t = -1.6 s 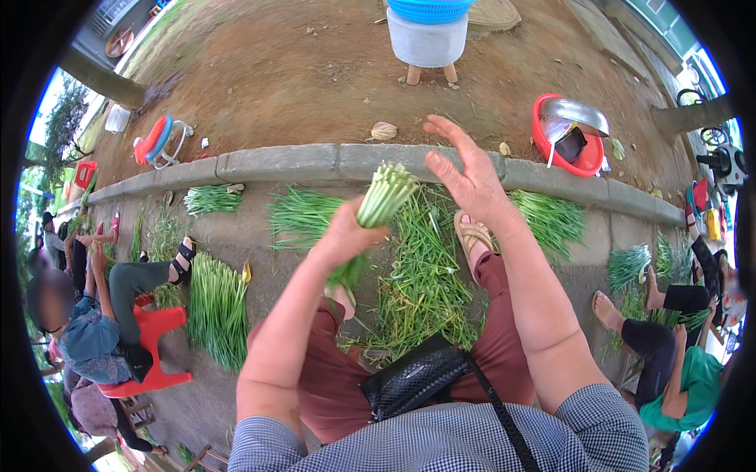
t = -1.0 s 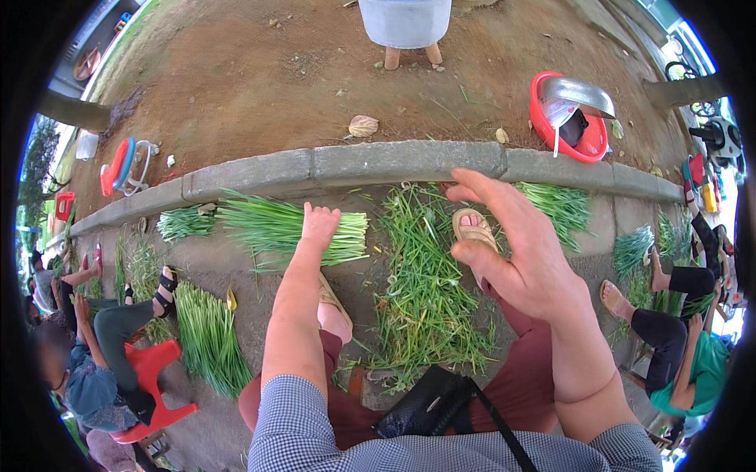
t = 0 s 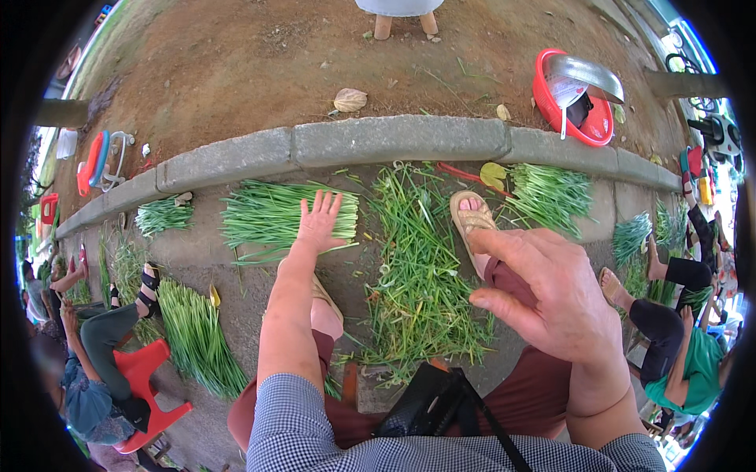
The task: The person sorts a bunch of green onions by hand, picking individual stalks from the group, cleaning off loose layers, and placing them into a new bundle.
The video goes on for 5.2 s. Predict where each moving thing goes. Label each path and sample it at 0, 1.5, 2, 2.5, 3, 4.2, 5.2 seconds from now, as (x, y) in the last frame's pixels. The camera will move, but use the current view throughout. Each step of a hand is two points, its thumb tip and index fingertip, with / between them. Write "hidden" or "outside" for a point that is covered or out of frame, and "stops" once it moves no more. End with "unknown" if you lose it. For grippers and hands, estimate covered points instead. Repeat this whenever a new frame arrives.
left hand: (342, 243)/(341, 194) (443, 407)/(467, 379) (451, 394)/(442, 378) (438, 404)/(449, 383) (435, 406)/(445, 383) (426, 405)/(436, 383) (425, 407)/(434, 385)
right hand: (482, 300)/(484, 240) (443, 283)/(458, 257) (556, 206)/(556, 210) (516, 232)/(517, 227) (522, 235)/(526, 230) (526, 214)/(537, 192) (532, 216)/(543, 196)

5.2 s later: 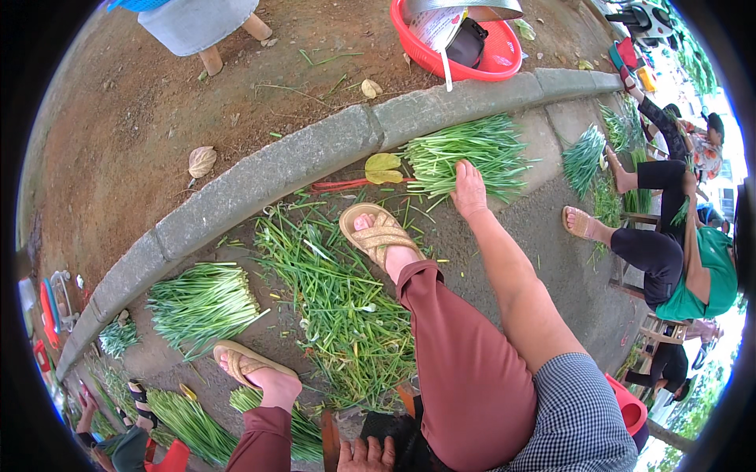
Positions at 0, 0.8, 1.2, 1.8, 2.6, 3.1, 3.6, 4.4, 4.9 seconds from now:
bunch of green onions: hidden (468, 156) (468, 159) (513, 158) outside outside outside outside (235, 464)
left hand: (384, 461)/(387, 438) (384, 460)/(387, 437) (383, 461)/(385, 438) (375, 453)/(376, 431) outside/(185, 402) (260, 447)/(251, 421) outside/(275, 434) outside/(296, 442) (229, 446)/(224, 415)
right hand: (453, 190)/(457, 164) (454, 167)/(445, 141) (460, 173)/(454, 151) (501, 152)/(498, 137) outside outside/(131, 441) outside/(154, 456) (93, 427)/(92, 374) unknown

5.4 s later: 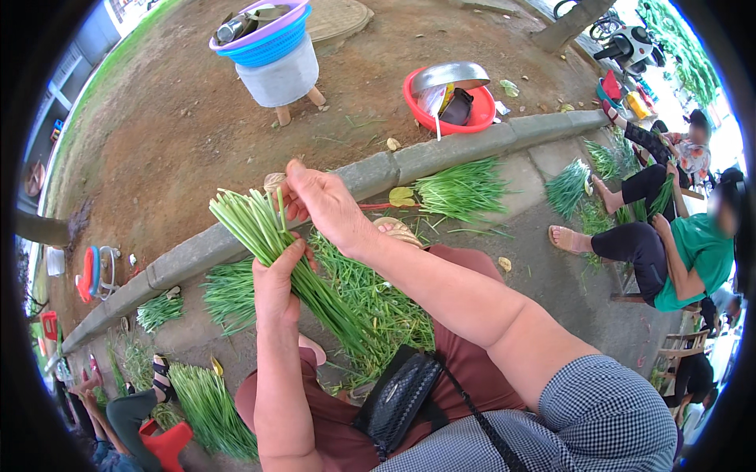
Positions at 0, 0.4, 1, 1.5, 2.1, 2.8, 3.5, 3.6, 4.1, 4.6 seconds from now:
bunch of green onions: (287, 262) (292, 256) (276, 274) (285, 264) (269, 267) (285, 271) (271, 272) stops
bundle of sorted green onions: hidden (305, 193) (376, 180) (309, 227) (350, 193) (326, 198) (313, 212) (302, 226) (305, 234) (340, 195)
left hand: (302, 241)/(298, 235) (314, 241)/(311, 228) (282, 242)/(281, 234) (291, 239)/(295, 230) (257, 233)/(267, 229) (301, 249)/(303, 242) (275, 249)/(279, 235) (280, 248)/(281, 239) (288, 245)/(291, 239) (275, 240)/(279, 239)
right hand: (282, 182)/(281, 203) (310, 176)/(303, 188) (384, 108)/(377, 108) (277, 208)/(281, 214) (381, 110)/(369, 114) (299, 156)/(295, 164) (289, 166)/(282, 186) (276, 183)/(270, 204) (273, 197)/(268, 213) (331, 123)/(324, 138)

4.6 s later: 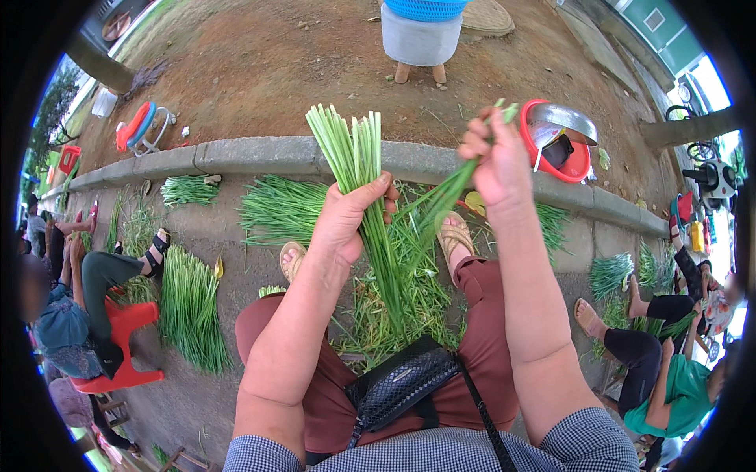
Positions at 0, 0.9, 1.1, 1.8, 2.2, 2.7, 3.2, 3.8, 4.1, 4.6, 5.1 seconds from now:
bundle of sorted green onions: (467, 171) (457, 169) (474, 171) (421, 187) (490, 169) (419, 189) (471, 174) (421, 193) (416, 187) (437, 180) (413, 186)
left hand: (386, 177)/(386, 179) (380, 175)/(385, 174) (384, 180)/(389, 179) (393, 182)/(397, 184) (380, 184)/(381, 185) (379, 175)/(384, 179) (377, 183)/(382, 176) (380, 181)/(384, 180) (373, 177)/(377, 177) (374, 177)/(380, 177) (369, 173)/(373, 173)
right hand: (492, 106)/(480, 114) (483, 109)/(470, 114) (480, 104)/(470, 114) (420, 130)/(410, 140) (476, 105)/(478, 121) (397, 142)/(396, 148) (468, 104)/(465, 113) (389, 147)/(393, 150) (413, 125)/(409, 134) (432, 119)/(420, 120) (405, 130)/(401, 139)

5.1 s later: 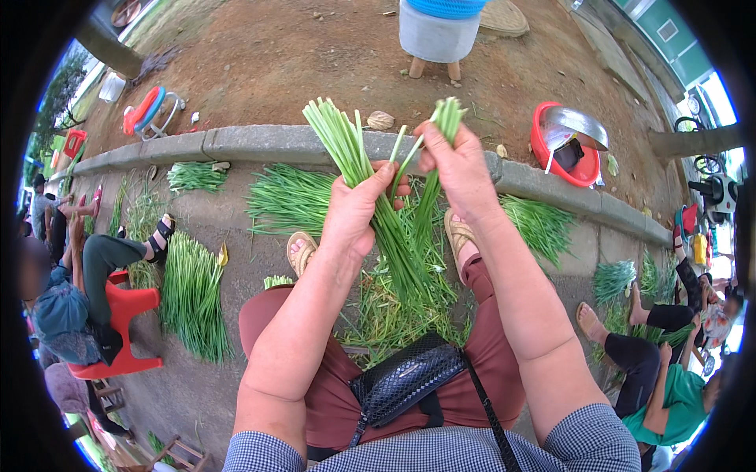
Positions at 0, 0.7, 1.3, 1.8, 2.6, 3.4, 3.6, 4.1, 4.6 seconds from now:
bundle of sorted green onions: (433, 179) (431, 191) (458, 186) (446, 191) (436, 197) (461, 169) (504, 169) (438, 197) (484, 167)
left hand: (390, 164)/(392, 165) (395, 169)/(405, 172) (409, 186)/(421, 184) (398, 173)/(406, 173) (404, 173)/(407, 178) (387, 167)/(397, 172) (375, 164)/(383, 167) (411, 179)/(417, 184) (398, 174)/(407, 181)
right hand: (429, 124)/(424, 132) (407, 144)/(403, 158) (432, 135)/(436, 142) (417, 136)/(416, 146) (398, 154)/(401, 163) (482, 99)/(470, 110) (507, 94)/(507, 111) (402, 152)/(405, 157) (520, 96)/(506, 95)

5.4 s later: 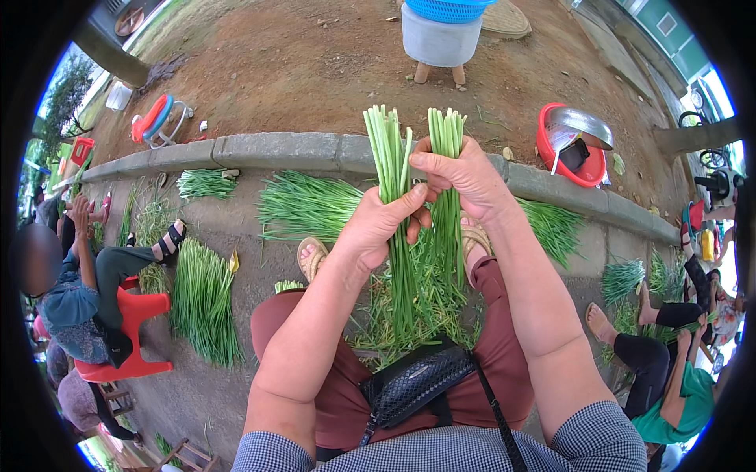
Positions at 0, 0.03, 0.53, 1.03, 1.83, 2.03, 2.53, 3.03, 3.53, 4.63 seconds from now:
bunch of green onions: (397, 212) (397, 212) (391, 209) (376, 208) (387, 207) (386, 207) (402, 211) (389, 206) (362, 188) (396, 207)
bundle of sorted green onions: (446, 195) (448, 195) (451, 189) (487, 170) (468, 172) (509, 166) (448, 193) (446, 186) (510, 161) (445, 194)
left hand: (424, 184)/(430, 198) (423, 182)/(430, 197) (413, 179)/(421, 193) (402, 175)/(402, 188) (402, 169)/(415, 187) (403, 175)/(423, 190) (416, 184)/(437, 206) (404, 175)/(417, 184) (383, 165)/(392, 175) (417, 181)/(429, 186)
right hand: (418, 154)/(416, 152) (419, 154)/(418, 152) (425, 145)/(429, 147) (493, 105)/(492, 116) (481, 106)/(475, 111) (541, 96)/(533, 101) (419, 149)/(421, 148) (438, 127)/(432, 134) (482, 114)/(483, 112) (421, 143)/(420, 147)

